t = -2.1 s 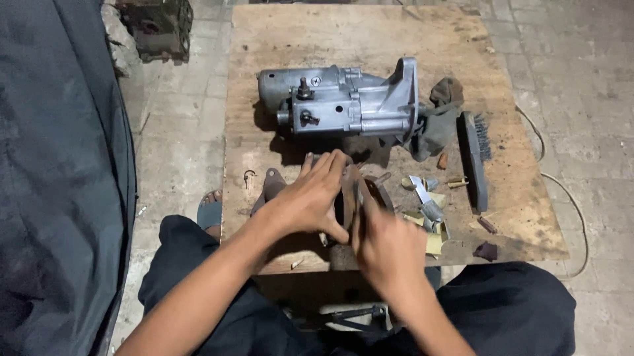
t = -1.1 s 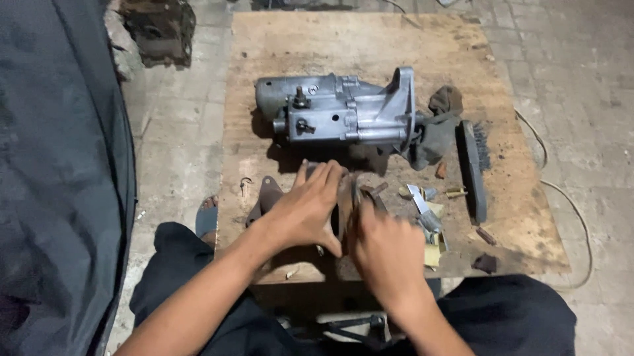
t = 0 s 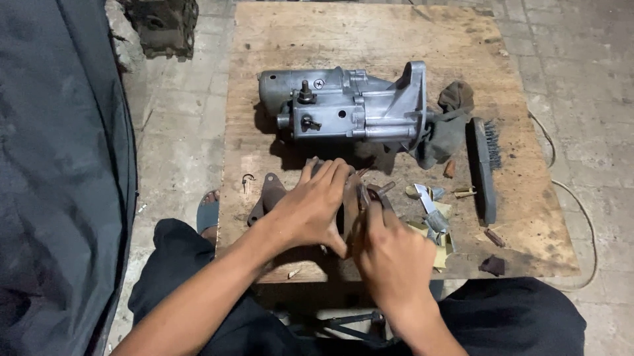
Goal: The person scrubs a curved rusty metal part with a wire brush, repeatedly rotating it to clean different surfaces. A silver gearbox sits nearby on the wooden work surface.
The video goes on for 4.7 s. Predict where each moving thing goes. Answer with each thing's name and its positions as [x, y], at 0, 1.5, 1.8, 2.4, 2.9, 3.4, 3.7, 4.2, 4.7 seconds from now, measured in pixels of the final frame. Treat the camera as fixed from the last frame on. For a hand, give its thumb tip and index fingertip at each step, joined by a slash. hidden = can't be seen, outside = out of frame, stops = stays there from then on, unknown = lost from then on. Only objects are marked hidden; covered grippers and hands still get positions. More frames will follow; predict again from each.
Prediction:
small wire brush with a thin silver handle: [365, 200] [355, 221] [356, 213] [362, 194] [355, 219] [363, 188] [365, 200] [361, 211] [355, 219]
left hand: [347, 262]/[348, 174] [344, 257]/[343, 175] [347, 257]/[345, 160] [350, 259]/[347, 174] [349, 259]/[345, 162] [343, 256]/[346, 167] [345, 256]/[347, 174] [350, 255]/[347, 171] [345, 256]/[344, 163]
right hand: [369, 219]/[375, 220] [363, 260]/[368, 219] [355, 242]/[362, 213] [372, 216]/[373, 226] [353, 249]/[368, 241] [365, 203]/[375, 205] [364, 216]/[371, 217] [365, 229]/[372, 223] [356, 242]/[366, 221]

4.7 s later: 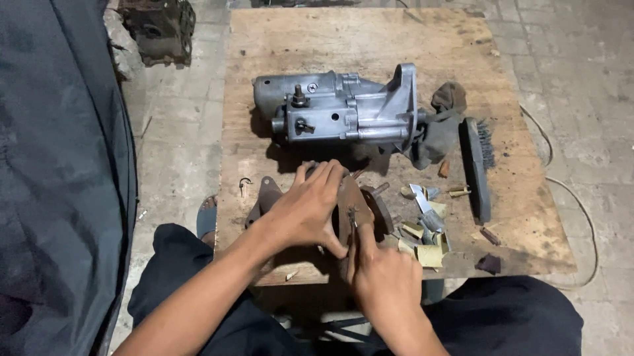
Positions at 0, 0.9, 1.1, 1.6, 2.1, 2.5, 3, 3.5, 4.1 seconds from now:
small wire brush with a thin silver handle: [354, 225] [357, 197] [354, 226] [358, 205] [357, 226] [371, 205] [378, 212] [405, 259] [425, 209]
left hand: [344, 262]/[342, 170] [343, 261]/[344, 177] [344, 262]/[342, 165] [345, 263]/[345, 181] [348, 264]/[344, 165] [352, 263]/[344, 173] [355, 263]/[347, 175] [353, 263]/[345, 170] [361, 257]/[349, 183]
right hand: [354, 248]/[364, 227] [358, 208]/[365, 204] [358, 247]/[365, 210] [358, 216]/[366, 221] [372, 247]/[362, 207] [368, 217]/[377, 221] [377, 218]/[371, 209] [393, 257]/[395, 264] [417, 213]/[411, 199]

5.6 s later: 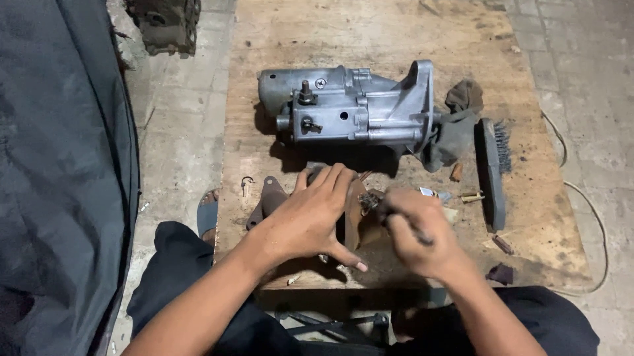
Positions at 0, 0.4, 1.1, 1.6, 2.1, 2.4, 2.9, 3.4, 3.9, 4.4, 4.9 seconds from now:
small wire brush with a thin silver handle: [398, 219] [401, 223] [391, 228] [414, 194] [407, 213] [405, 206] [408, 216] [407, 221] [416, 214] [407, 220] [413, 222]
left hand: [361, 273]/[353, 180] [360, 274]/[353, 180] [366, 271]/[357, 173] [388, 278]/[403, 190] [372, 291]/[393, 220] [337, 306]/[362, 245] [321, 325]/[364, 290] [353, 269]/[358, 178] [351, 269]/[356, 178] [346, 266]/[352, 184] [345, 270]/[357, 170]
right hand: [396, 218]/[399, 238] [393, 219]/[395, 245] [406, 245]/[392, 237] [435, 198]/[414, 194] [405, 207]/[391, 210] [409, 206]/[397, 210] [399, 211]/[403, 201] [391, 214]/[400, 207] [397, 200]/[407, 208] [385, 207]/[395, 231] [387, 212]/[387, 224]

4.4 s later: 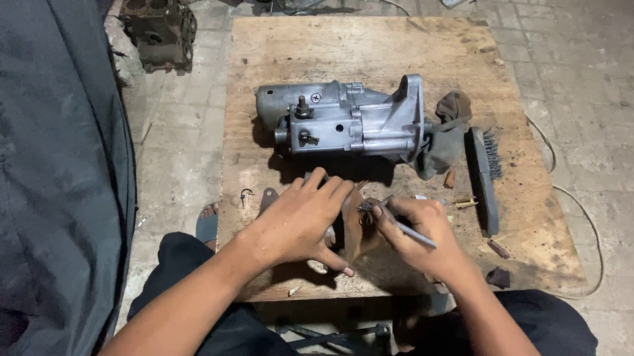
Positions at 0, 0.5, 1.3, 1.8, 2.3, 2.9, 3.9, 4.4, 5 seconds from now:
small wire brush with a thin silver handle: [399, 225] [405, 227] [403, 229] [395, 248] [391, 251] [400, 247] [395, 263] [390, 257] [394, 242]
left hand: [343, 272]/[346, 193] [342, 277]/[350, 179] [327, 218]/[335, 181] [332, 221]/[340, 190] [341, 220]/[341, 193] [334, 227]/[339, 195] [330, 264]/[343, 179] [341, 267]/[344, 180] [339, 263]/[345, 183]
right hand: [378, 214]/[389, 236] [379, 218]/[380, 230] [374, 216]/[385, 242] [367, 245]/[382, 267] [366, 255]/[397, 276] [373, 243]/[390, 269] [379, 264]/[401, 280] [367, 251]/[379, 263] [368, 238]/[387, 260]

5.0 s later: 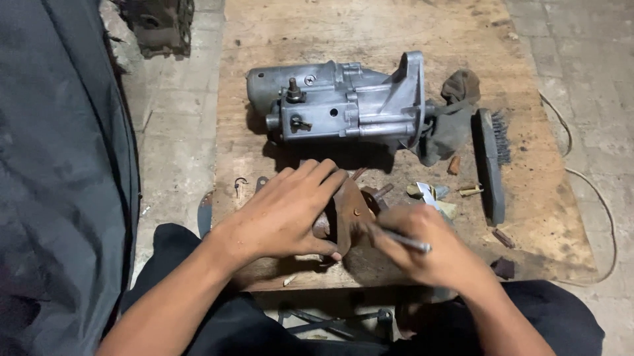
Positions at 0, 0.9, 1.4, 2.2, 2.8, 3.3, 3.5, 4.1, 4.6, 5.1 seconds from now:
small wire brush with a thin silver handle: [394, 236] [389, 209] [386, 234] [404, 196] [404, 201] [401, 177] [388, 197] [396, 196] [388, 203] [388, 206]
left hand: [337, 257]/[343, 173] [330, 258]/[341, 179] [326, 254]/[335, 177] [325, 255]/[334, 177] [325, 254]/[333, 175] [325, 253]/[333, 176] [326, 253]/[333, 176] [326, 254]/[332, 175] [322, 253]/[333, 177] [321, 251]/[331, 175]
right hand: [367, 232]/[387, 255] [371, 196]/[380, 217] [357, 225]/[379, 252] [381, 187]/[395, 210] [379, 193]/[389, 219] [379, 172]/[392, 197] [359, 196]/[372, 226] [371, 193]/[385, 217] [362, 201]/[375, 225] [365, 207]/[379, 229]

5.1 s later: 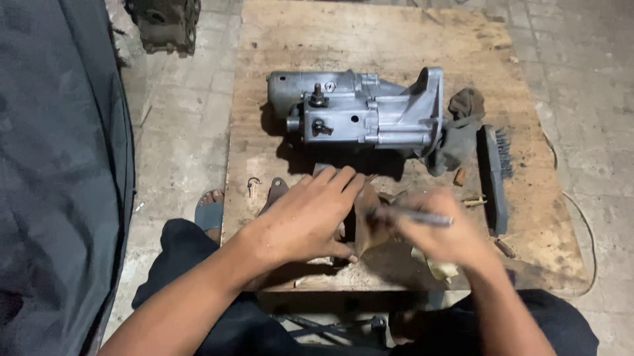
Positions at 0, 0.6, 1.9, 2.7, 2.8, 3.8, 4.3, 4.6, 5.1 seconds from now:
small wire brush with a thin silver handle: [412, 216] [411, 236] [416, 255] [391, 281] [394, 280] [408, 277] [423, 263] [418, 263] [411, 272]
left hand: [343, 257]/[356, 182] [354, 263]/[360, 187] [347, 273]/[364, 175] [349, 270]/[365, 178] [349, 270]/[367, 178] [344, 268]/[365, 178] [367, 271]/[379, 190] [373, 266]/[380, 189] [376, 256]/[374, 182]
right hand: [390, 215]/[401, 237] [388, 230]/[396, 251] [387, 235]/[419, 260] [362, 270]/[388, 288] [369, 267]/[399, 284] [385, 270]/[402, 292] [400, 240]/[421, 259] [400, 244]/[417, 261] [394, 253]/[410, 268]

